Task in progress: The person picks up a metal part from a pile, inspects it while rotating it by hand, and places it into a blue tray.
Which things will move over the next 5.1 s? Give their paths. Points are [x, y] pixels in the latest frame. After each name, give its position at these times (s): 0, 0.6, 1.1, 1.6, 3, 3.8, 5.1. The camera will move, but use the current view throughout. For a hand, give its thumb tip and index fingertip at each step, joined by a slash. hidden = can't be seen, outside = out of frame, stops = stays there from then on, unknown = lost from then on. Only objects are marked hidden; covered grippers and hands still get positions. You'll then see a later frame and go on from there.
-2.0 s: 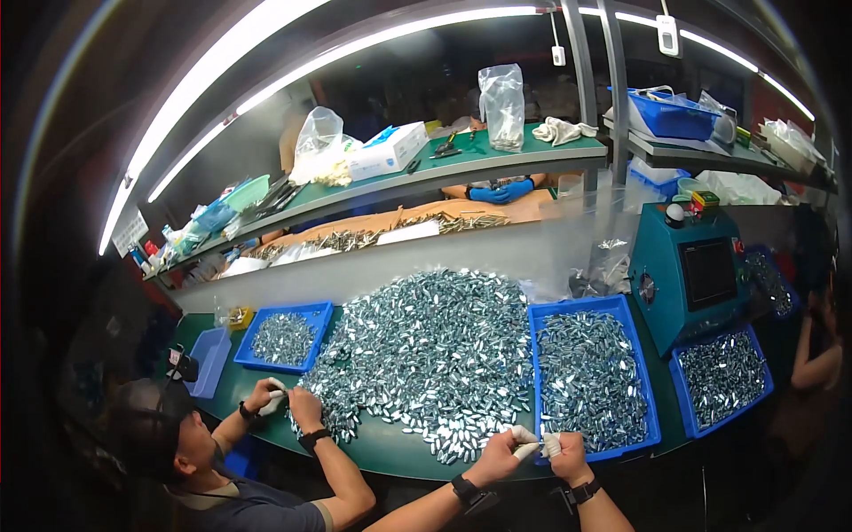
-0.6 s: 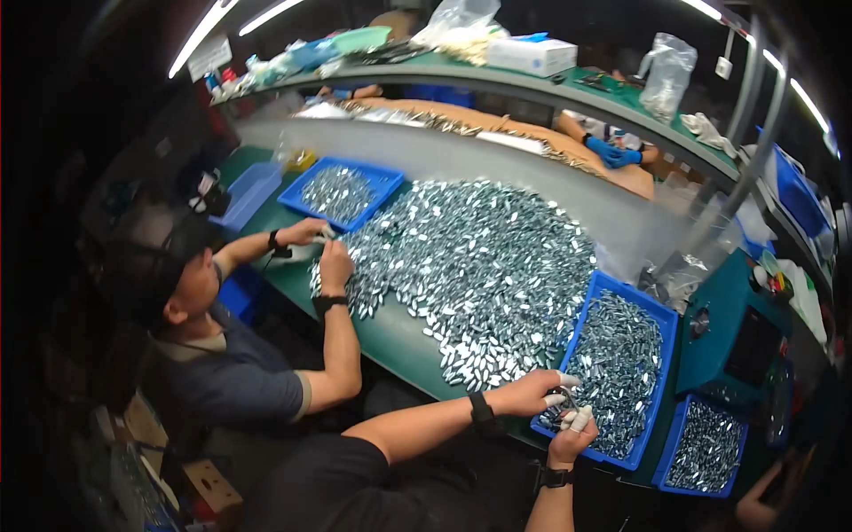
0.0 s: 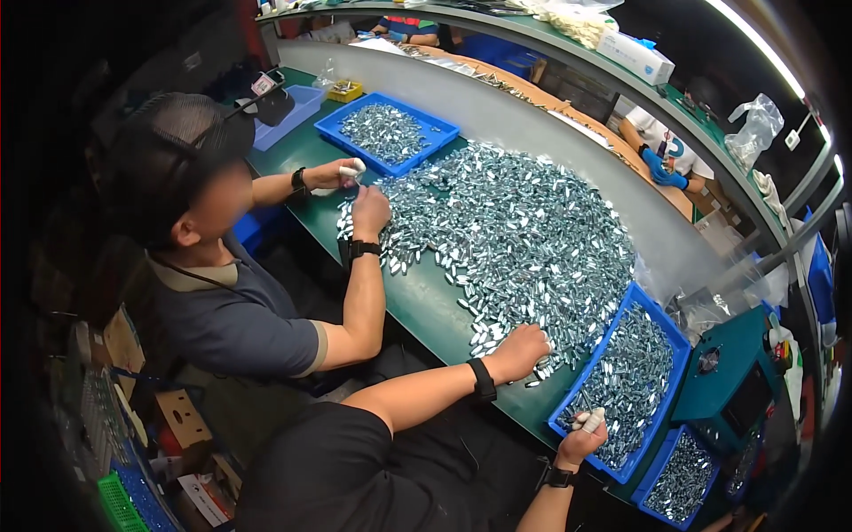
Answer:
small silver metal part: hidden [557, 382] [565, 385] [564, 385] [574, 406] hidden hidden
left hand: [542, 358]/[549, 351] [560, 379]/[559, 382] [561, 391]/[565, 388] [566, 385]/[566, 382] [575, 409]/[576, 405] [551, 367]/[557, 352] [535, 349]/[535, 341]
right hand: [602, 410]/[582, 420] [589, 406]/[571, 418] [590, 408]/[572, 420] [585, 406]/[569, 419] [587, 406]/[569, 423] [604, 412]/[582, 420] [594, 407]/[575, 417]

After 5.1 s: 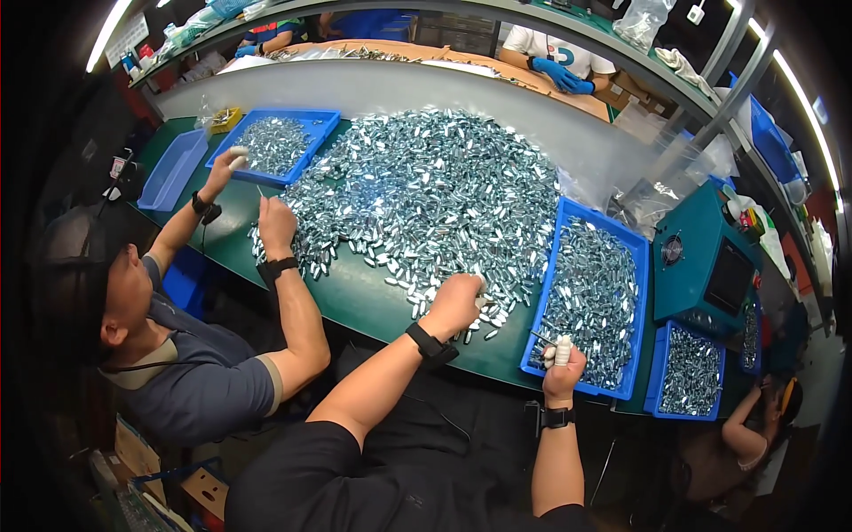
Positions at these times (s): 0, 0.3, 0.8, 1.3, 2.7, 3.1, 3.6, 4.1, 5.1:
small silver metal part: hidden [492, 299] [526, 338] [521, 336] hidden hidden hidden hidden hidden
small silver metal part: hidden hidden hidden hidden hidden hidden [504, 301] [523, 334] [533, 344]
left hand: [482, 302]/[479, 294] [494, 302]/[492, 298] [521, 339]/[530, 334] [516, 339]/[525, 333] [528, 329]/[533, 316] [474, 278]/[475, 267] [502, 304]/[503, 299] [520, 338]/[522, 331] [534, 346]/[536, 345]
right hand: [565, 340]/[549, 355] [566, 341]/[550, 357] [550, 340]/[540, 360] [555, 341]/[542, 361] [568, 341]/[552, 353] [555, 341]/[542, 353] [552, 342]/[541, 357] [545, 343]/[537, 359] [544, 342]/[535, 361]

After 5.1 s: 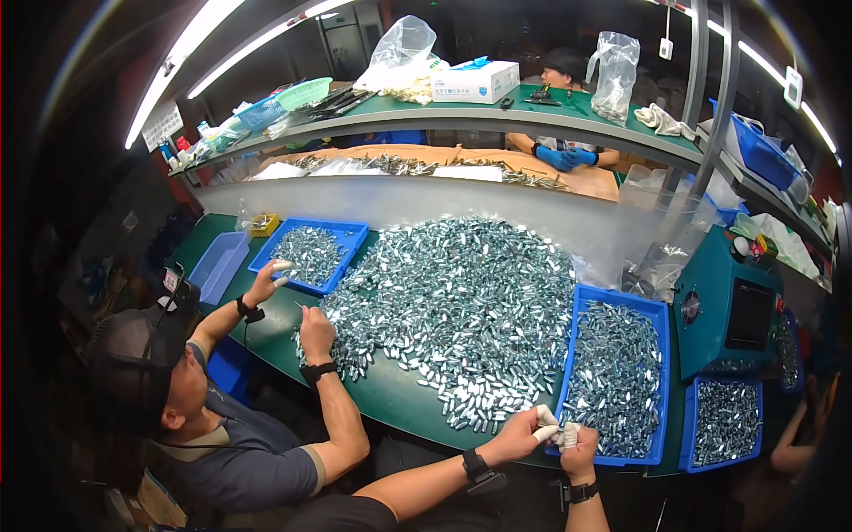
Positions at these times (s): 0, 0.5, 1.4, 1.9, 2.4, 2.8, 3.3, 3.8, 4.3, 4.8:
small silver metal part: [555, 426] [557, 424] [549, 390] hidden hidden hidden hidden hidden hidden hidden
small silver metal part: hidden hidden hidden hidden hidden hidden [507, 398] [529, 403] [536, 417] [555, 420]
left hand: [556, 427]/[558, 426] [552, 428]/[555, 420] [551, 399]/[551, 393] [558, 417]/[569, 405] [502, 411]/[504, 399] [506, 419]/[509, 412] [508, 403]/[507, 398] [524, 401]/[531, 400] [532, 419]/[537, 414] [555, 425]/[555, 422]

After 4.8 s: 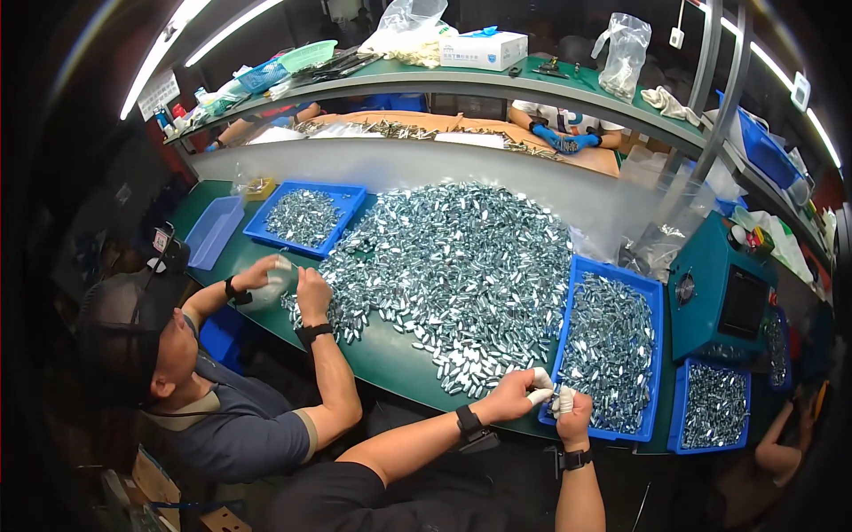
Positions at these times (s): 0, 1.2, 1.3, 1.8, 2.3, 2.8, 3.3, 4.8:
small silver metal part: hidden hidden hidden hidden hidden hidden [489, 343] [554, 391]
left hand: [550, 394]/[550, 392] [562, 387]/[569, 375] [551, 389]/[559, 374] [483, 353]/[492, 342] [477, 353]/[478, 340] [465, 355]/[473, 345] [485, 349]/[491, 337] [556, 392]/[554, 391]
right hand: [563, 388]/[554, 408] [586, 390]/[571, 404] [584, 388]/[570, 402] [575, 386]/[563, 403] [574, 386]/[563, 402] [572, 385]/[561, 402] [571, 384]/[559, 399] [563, 390]/[555, 408]

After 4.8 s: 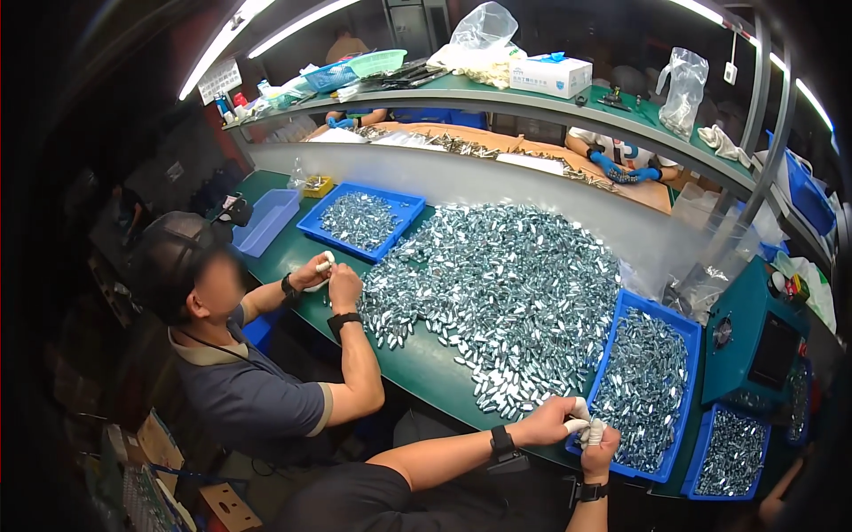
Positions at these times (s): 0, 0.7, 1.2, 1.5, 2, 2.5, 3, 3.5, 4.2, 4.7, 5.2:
thin metal rod tool: [588, 423] [591, 427] [578, 418] [600, 420] [588, 411] [583, 412] [582, 410] [574, 417] [583, 423] [583, 424] [638, 438]
small silver metal part: [584, 420] [588, 423] [569, 410] hidden hidden hidden hidden hidden hidden hidden hidden
small silver metal part: hidden hidden hidden hidden hidden hidden [545, 369] [564, 408] [583, 418] hidden hidden
left hand: [586, 422]/[584, 421] [588, 427]/[589, 423] [569, 408]/[568, 410] [588, 408]/[593, 402] [515, 366]/[522, 358] [516, 366]/[520, 361] [538, 373]/[546, 371] [558, 408]/[569, 404] [580, 422]/[585, 413] [589, 407]/[596, 401] [594, 441]/[601, 437]
right hand: [594, 421]/[583, 438] [598, 423]/[585, 440] [592, 421]/[580, 434] [616, 423]/[598, 430] [598, 419]/[587, 425] [595, 419]/[585, 428] [595, 418]/[585, 428] [587, 421]/[580, 431] [589, 421]/[579, 438] [599, 426]/[586, 438] [655, 444]/[632, 452]

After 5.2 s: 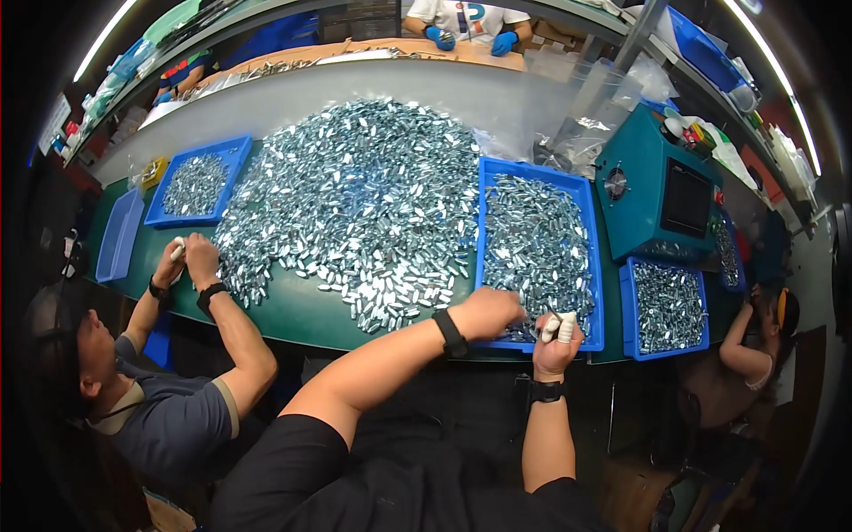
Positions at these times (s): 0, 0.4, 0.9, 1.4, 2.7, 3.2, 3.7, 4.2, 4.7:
thin metal rod tool: [550, 313] [530, 311] [504, 309] [478, 307] [491, 316] [479, 317] [499, 304] [489, 306] [484, 308]
small silver metal part: hidden hidden hidden hidden [483, 313] [477, 318] [469, 287] hidden hidden
left hand: [504, 326]/[509, 320] [523, 245]/[528, 219] [528, 328]/[546, 304] [380, 275]/[388, 263] [484, 317]/[476, 326] [482, 321]/[477, 316] [461, 292]/[459, 291] [437, 280]/[434, 270] [436, 279]/[435, 270]
right hand: [573, 316]/[549, 329] [566, 314]/[545, 329] [576, 313]/[553, 326] [507, 304]/[495, 321] [494, 312]/[488, 331] [490, 312]/[484, 333] [523, 301]/[507, 322] [511, 305]/[496, 324] [506, 305]/[493, 326]

